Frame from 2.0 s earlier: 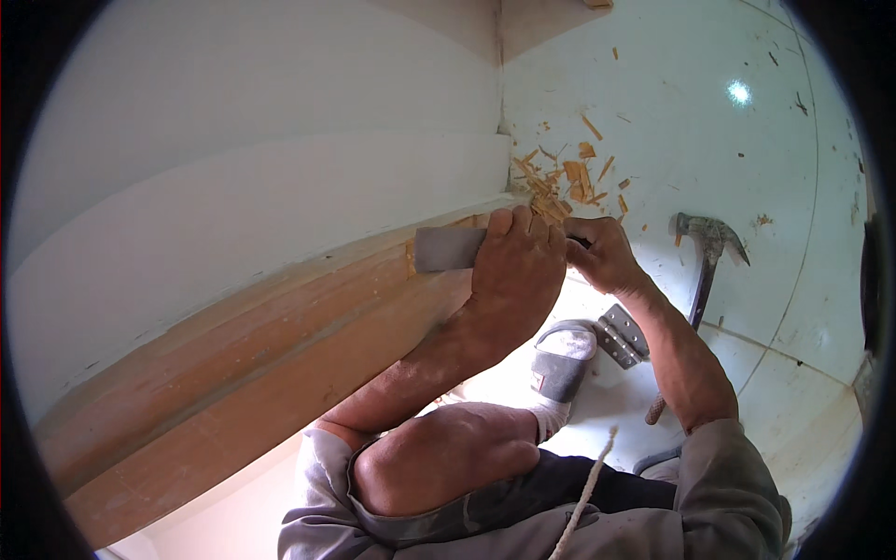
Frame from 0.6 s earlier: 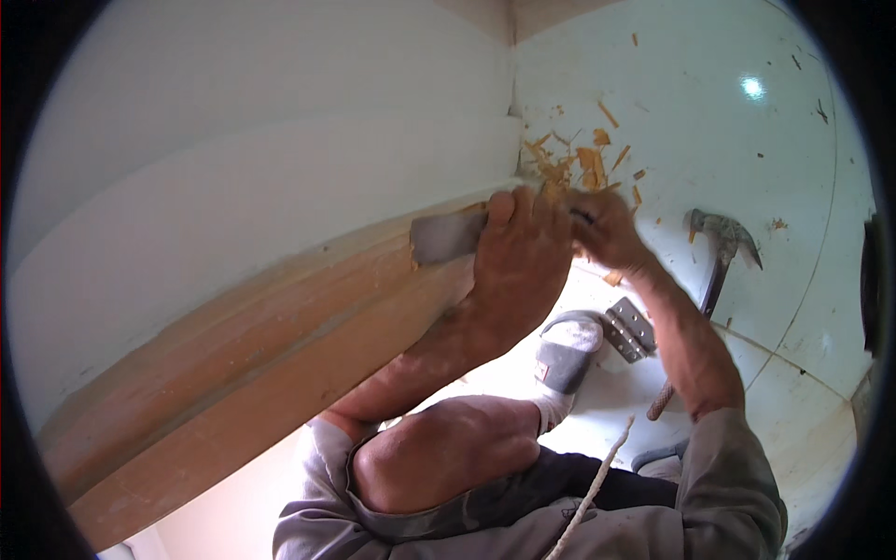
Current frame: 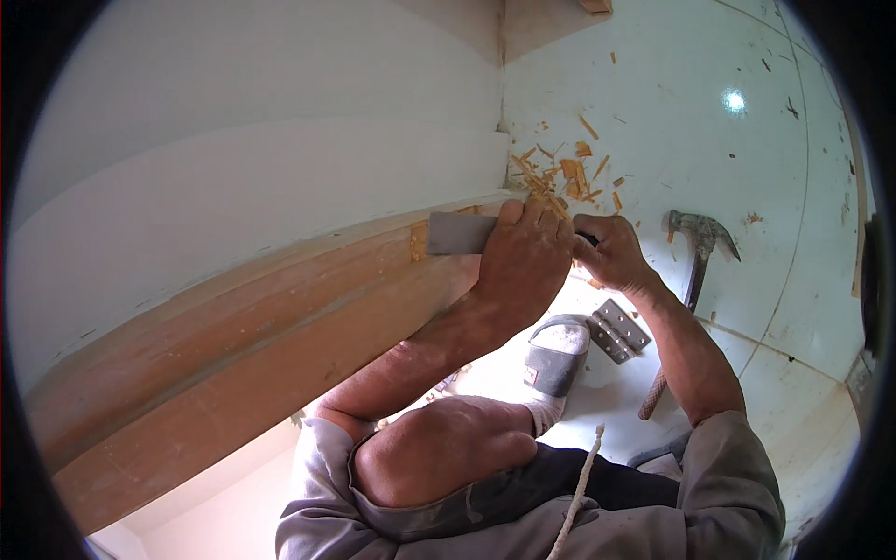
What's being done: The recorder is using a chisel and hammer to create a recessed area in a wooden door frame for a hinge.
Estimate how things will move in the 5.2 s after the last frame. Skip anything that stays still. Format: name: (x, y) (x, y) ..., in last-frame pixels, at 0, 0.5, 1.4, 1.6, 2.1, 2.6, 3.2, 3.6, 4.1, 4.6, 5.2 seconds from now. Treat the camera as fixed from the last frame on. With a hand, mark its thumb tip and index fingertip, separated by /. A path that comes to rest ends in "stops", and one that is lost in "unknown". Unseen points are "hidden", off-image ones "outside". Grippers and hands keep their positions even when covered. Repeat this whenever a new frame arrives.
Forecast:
wide chisel with blue handle: (512, 235) (519, 235) (500, 237) (507, 234) (500, 241) (491, 249) (497, 247) stops
left hand: (547, 254)/(553, 241) (559, 254)/(567, 238) (191, 479)/(171, 424) (123, 503)/(97, 448) (122, 493)/(104, 448) (127, 492)/(107, 461) (124, 484)/(111, 461) (120, 490)/(108, 466) (122, 496)/(105, 472) (123, 487)/(110, 468) (121, 492)/(109, 476)
right hand: (560, 245)/(569, 241) (568, 259)/(587, 247) (556, 247)/(572, 241) (562, 242)/(579, 238) (551, 248)/(572, 235) (528, 249)/(549, 238) (540, 255)/(566, 248) (543, 254)/(575, 251) (543, 241)/(560, 227) (532, 254)/(546, 241) (541, 251)/(574, 250)

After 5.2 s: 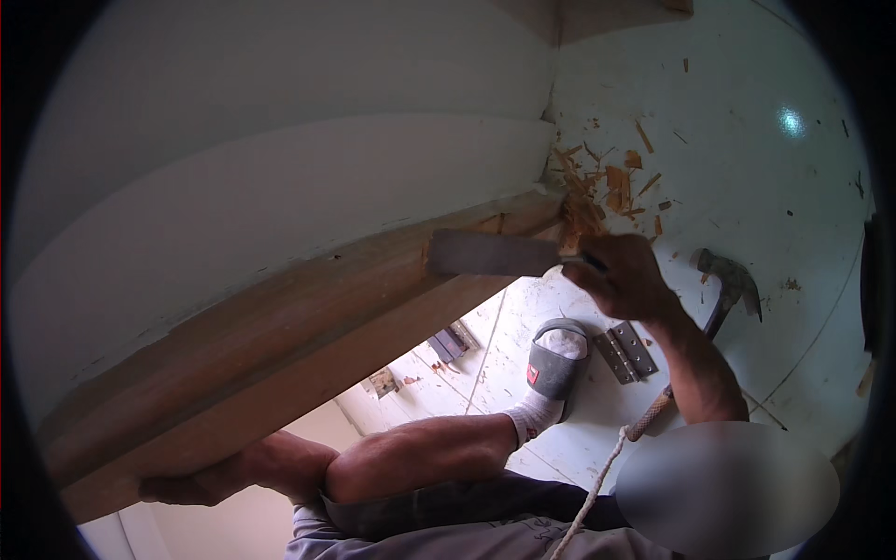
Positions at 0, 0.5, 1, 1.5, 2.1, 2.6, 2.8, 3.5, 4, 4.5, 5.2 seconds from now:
wide chisel with blue handle: (524, 256) (528, 244) (519, 248) (515, 246) (520, 232) (557, 237) (560, 230) (648, 256) (647, 257) (655, 244) (706, 90)
left hand: (138, 483)/(124, 459) (142, 486)/(127, 462) (139, 482)/(121, 454) (142, 479)/(124, 444) (155, 452)/(138, 395) (206, 427)/(174, 383) (347, 391)/(351, 370) (405, 235)/(377, 197) (414, 194)/(390, 180) (449, 194)/(444, 185) (474, 287)/(458, 247)
right hand: (565, 271)/(600, 270) (568, 249)/(589, 231) (557, 256)/(577, 242) (556, 254)/(566, 239) (559, 259)/(581, 270) (586, 278)/(608, 283) (587, 278)/(608, 281) (653, 312)/(669, 306) (650, 310)/(667, 302) (656, 298)/(676, 294) (800, 154)/(787, 110)

